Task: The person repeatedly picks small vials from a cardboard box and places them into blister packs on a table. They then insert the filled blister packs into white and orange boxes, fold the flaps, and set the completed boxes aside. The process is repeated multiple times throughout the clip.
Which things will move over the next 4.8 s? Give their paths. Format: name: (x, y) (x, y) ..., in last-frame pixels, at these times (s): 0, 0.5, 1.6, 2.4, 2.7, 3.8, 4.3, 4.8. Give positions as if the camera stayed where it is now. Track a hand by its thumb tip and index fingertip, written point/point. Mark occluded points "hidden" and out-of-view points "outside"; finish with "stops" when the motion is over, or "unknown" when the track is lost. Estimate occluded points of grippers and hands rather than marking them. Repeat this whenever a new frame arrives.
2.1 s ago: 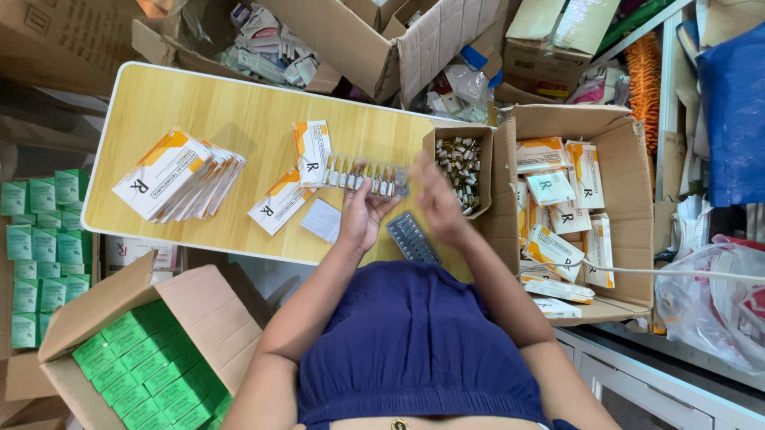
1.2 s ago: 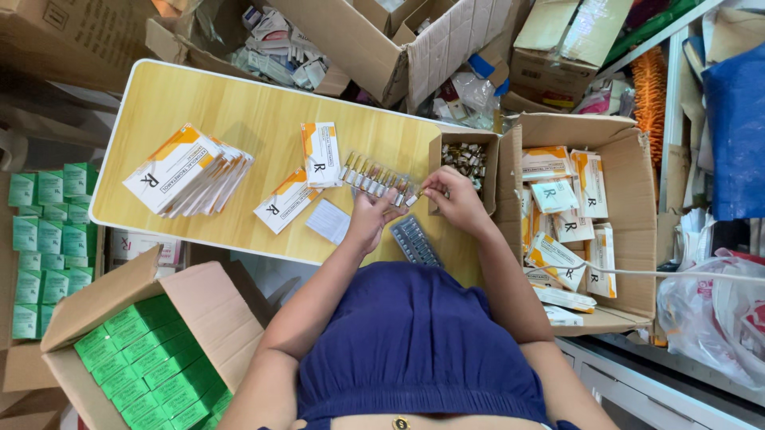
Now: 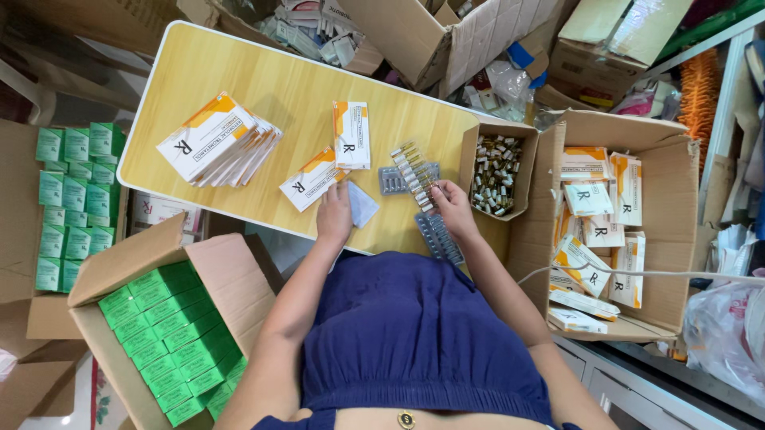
clear blister tray filled with vials: (417, 179) (398, 192) (409, 181) (389, 166) (402, 158) (421, 203) (442, 224) (447, 234)
folded white paper leaflet: (360, 204) (371, 204) (403, 184) (391, 168) (405, 163) (432, 206) (449, 226) (461, 237)
white and orange Rx medicine box: (351, 135) (351, 135) (347, 127) (350, 202) (351, 202) (362, 208) (380, 226) (388, 241)
left hand: (344, 201)/(343, 178) (360, 187)/(354, 179) (355, 154)/(374, 154) (356, 172)/(361, 155) (374, 214)/(356, 153) (367, 238)/(390, 225) (394, 255)/(420, 248) (402, 271)/(428, 253)
right hand: (434, 188)/(428, 187) (414, 192)/(408, 191) (413, 193)/(417, 191) (410, 177)/(412, 171) (420, 173)/(425, 168) (442, 211)/(445, 204) (453, 226)/(454, 217) (462, 234)/(453, 229)

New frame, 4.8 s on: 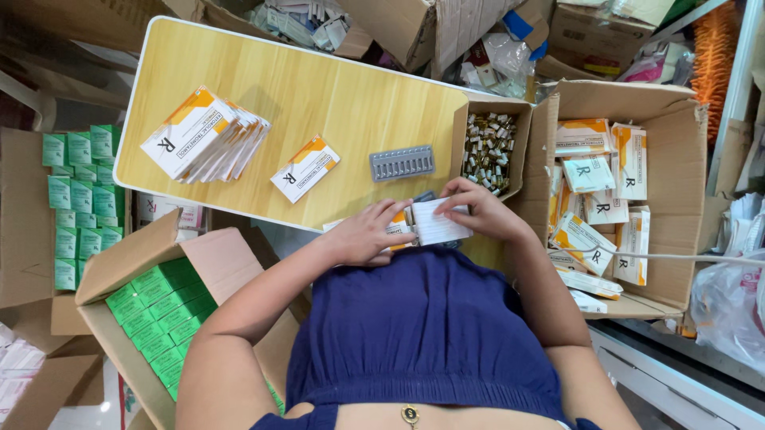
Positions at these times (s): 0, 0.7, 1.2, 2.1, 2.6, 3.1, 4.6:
folded white paper leaflet: (441, 221) (431, 217) (428, 200) (430, 189) (426, 184) (424, 184) (431, 193)
white and orange Rx medicine box: (369, 229) (364, 223) (364, 215) (362, 203) (358, 199) (358, 197) (373, 202)
left hand: (387, 259)/(412, 239) (388, 249)/(412, 242) (391, 237)/(413, 227) (384, 226)/(400, 197) (382, 219)/(395, 191) (382, 217)/(396, 189) (403, 227)/(414, 194)
right hand: (447, 218)/(437, 213) (432, 243)/(411, 222) (426, 230)/(409, 207) (434, 225)/(415, 212) (437, 210)/(411, 206) (431, 212)/(408, 207) (427, 229)/(419, 173)

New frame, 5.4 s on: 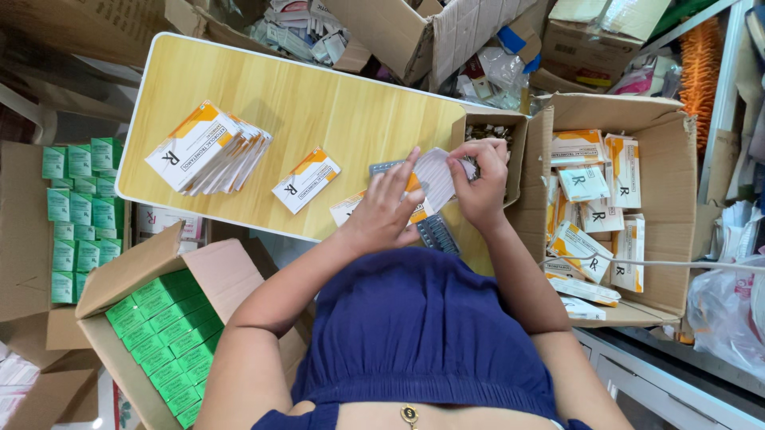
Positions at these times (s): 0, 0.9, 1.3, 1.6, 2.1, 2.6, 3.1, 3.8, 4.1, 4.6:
folded white paper leaflet: (436, 178) (440, 161) (439, 169) (429, 173) hidden hidden hidden hidden hidden hidden
white and orange Rx medicine box: (380, 208) (382, 204) (381, 201) (383, 199) (387, 193) (395, 192) (409, 202) (408, 209) stops
left hand: (415, 220)/(417, 194) (413, 216)/(420, 181) (413, 211)/(417, 182) (414, 207)/(416, 184) (417, 205)/(414, 181) (420, 207)/(406, 186) (424, 228)/(396, 171) (421, 230)/(409, 189) (422, 233)/(411, 186) (427, 228)/(421, 193)
right hand: (453, 159)/(458, 155) (429, 183)/(449, 149) (438, 167)/(448, 144) (435, 172)/(437, 165) (430, 187)/(421, 176) (426, 191)/(423, 176) (426, 208)/(425, 175) (425, 194)/(421, 178) (425, 192)/(421, 180) (424, 194)/(425, 184)

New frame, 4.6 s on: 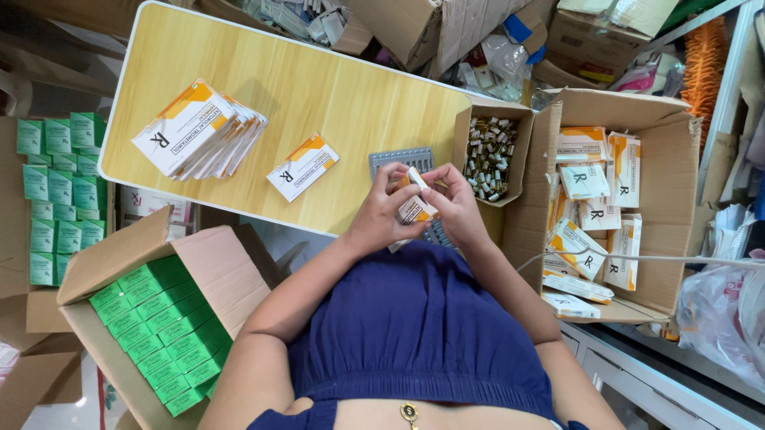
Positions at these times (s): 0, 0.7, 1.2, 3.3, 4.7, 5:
white and orange Rx medicine box: (577, 248) (577, 248) (577, 248) (577, 248) (467, 170) (414, 181)
left hand: (427, 224)/(422, 189) (416, 218)/(393, 174) (417, 221)/(404, 183) (483, 400)/(536, 424) (446, 159)/(440, 154) (376, 164)/(399, 167)
right hand: (425, 190)/(427, 179) (416, 203)/(410, 185) (421, 196)/(423, 193) (577, 189)/(581, 183) (529, 176)/(511, 169) (465, 185)/(479, 171)

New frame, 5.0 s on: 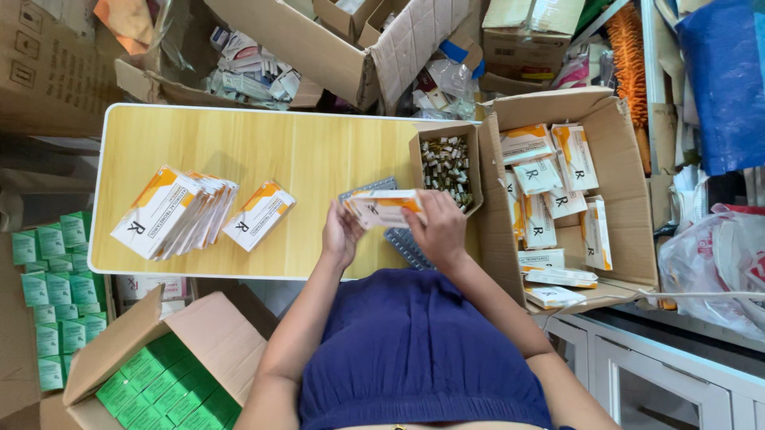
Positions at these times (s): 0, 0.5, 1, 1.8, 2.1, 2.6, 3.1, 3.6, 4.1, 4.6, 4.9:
white and orange Rx medicine box: (385, 209) (381, 221) (356, 224) (323, 232) (330, 234) (325, 235) (365, 213) (328, 214) (314, 220) (317, 227) (317, 227)
folded white paper leaflet: hidden hidden hidden hidden hidden hidden (311, 218) (308, 218) (317, 222) (326, 225) (326, 225)
stack of empty plastic blister trays: (409, 247) (409, 247) (409, 247) (409, 247) (409, 247) (409, 247) (409, 247) (409, 247) (399, 231) (364, 223) (364, 222)
left hand: (335, 204)/(357, 202) (352, 249)/(351, 218) (327, 243)/(326, 228) (294, 217)/(319, 209) (315, 228)/(324, 214) (296, 223)/(320, 210) (296, 224)/(304, 225) (321, 213)/(338, 217) (347, 234)/(317, 195) (383, 237)/(368, 190) (375, 216)/(364, 196)
right hand: (408, 209)/(418, 194) (396, 197)/(398, 195) (372, 199)/(372, 198) (276, 266)/(304, 205) (274, 265)/(310, 214) (281, 264)/(315, 211) (334, 238)/(389, 198) (335, 250)/(319, 239) (394, 246)/(399, 220) (377, 227)/(380, 218) (421, 208)/(416, 208)

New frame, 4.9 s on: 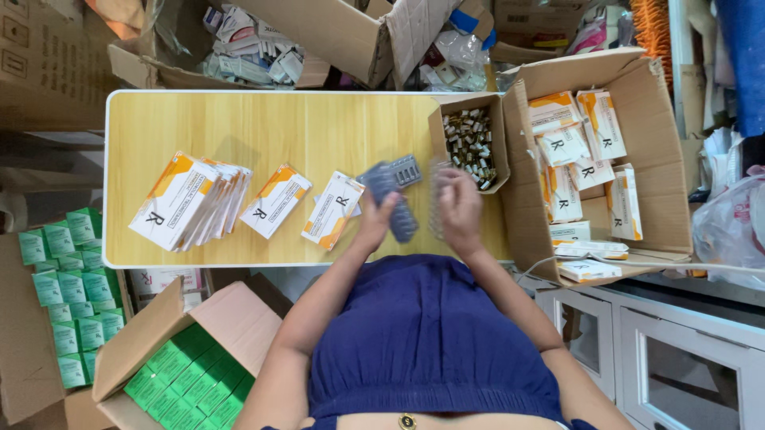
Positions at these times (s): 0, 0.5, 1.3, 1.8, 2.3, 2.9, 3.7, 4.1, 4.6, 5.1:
stack of empty plastic blister trays: (391, 202) (450, 225) stops
single clear plastic blister tray: (440, 201) (418, 203) (405, 201) (405, 194) (432, 202) (444, 220) (426, 205) (424, 205) (432, 212) (423, 206)
small amber vial with white label: hidden hidden hidden (453, 172) (433, 189) (422, 190) (401, 184) (414, 188) (400, 189) (392, 189)
left hand: (396, 196)/(382, 176) (395, 198)/(400, 192) (377, 206)/(386, 197) (416, 206)/(395, 186) (400, 189)/(405, 170) (404, 191)/(425, 181) (401, 190)/(399, 171) (409, 193)/(410, 170) (404, 196)/(401, 176) (396, 195)/(391, 177)
right hand: (447, 186)/(442, 186) (434, 215)/(435, 210) (472, 177)/(471, 175) (467, 164)/(465, 161) (446, 180)/(443, 176) (436, 185)/(431, 179) (435, 194)/(435, 188) (425, 205)/(419, 196) (486, 152)/(483, 148) (464, 158)/(462, 157)

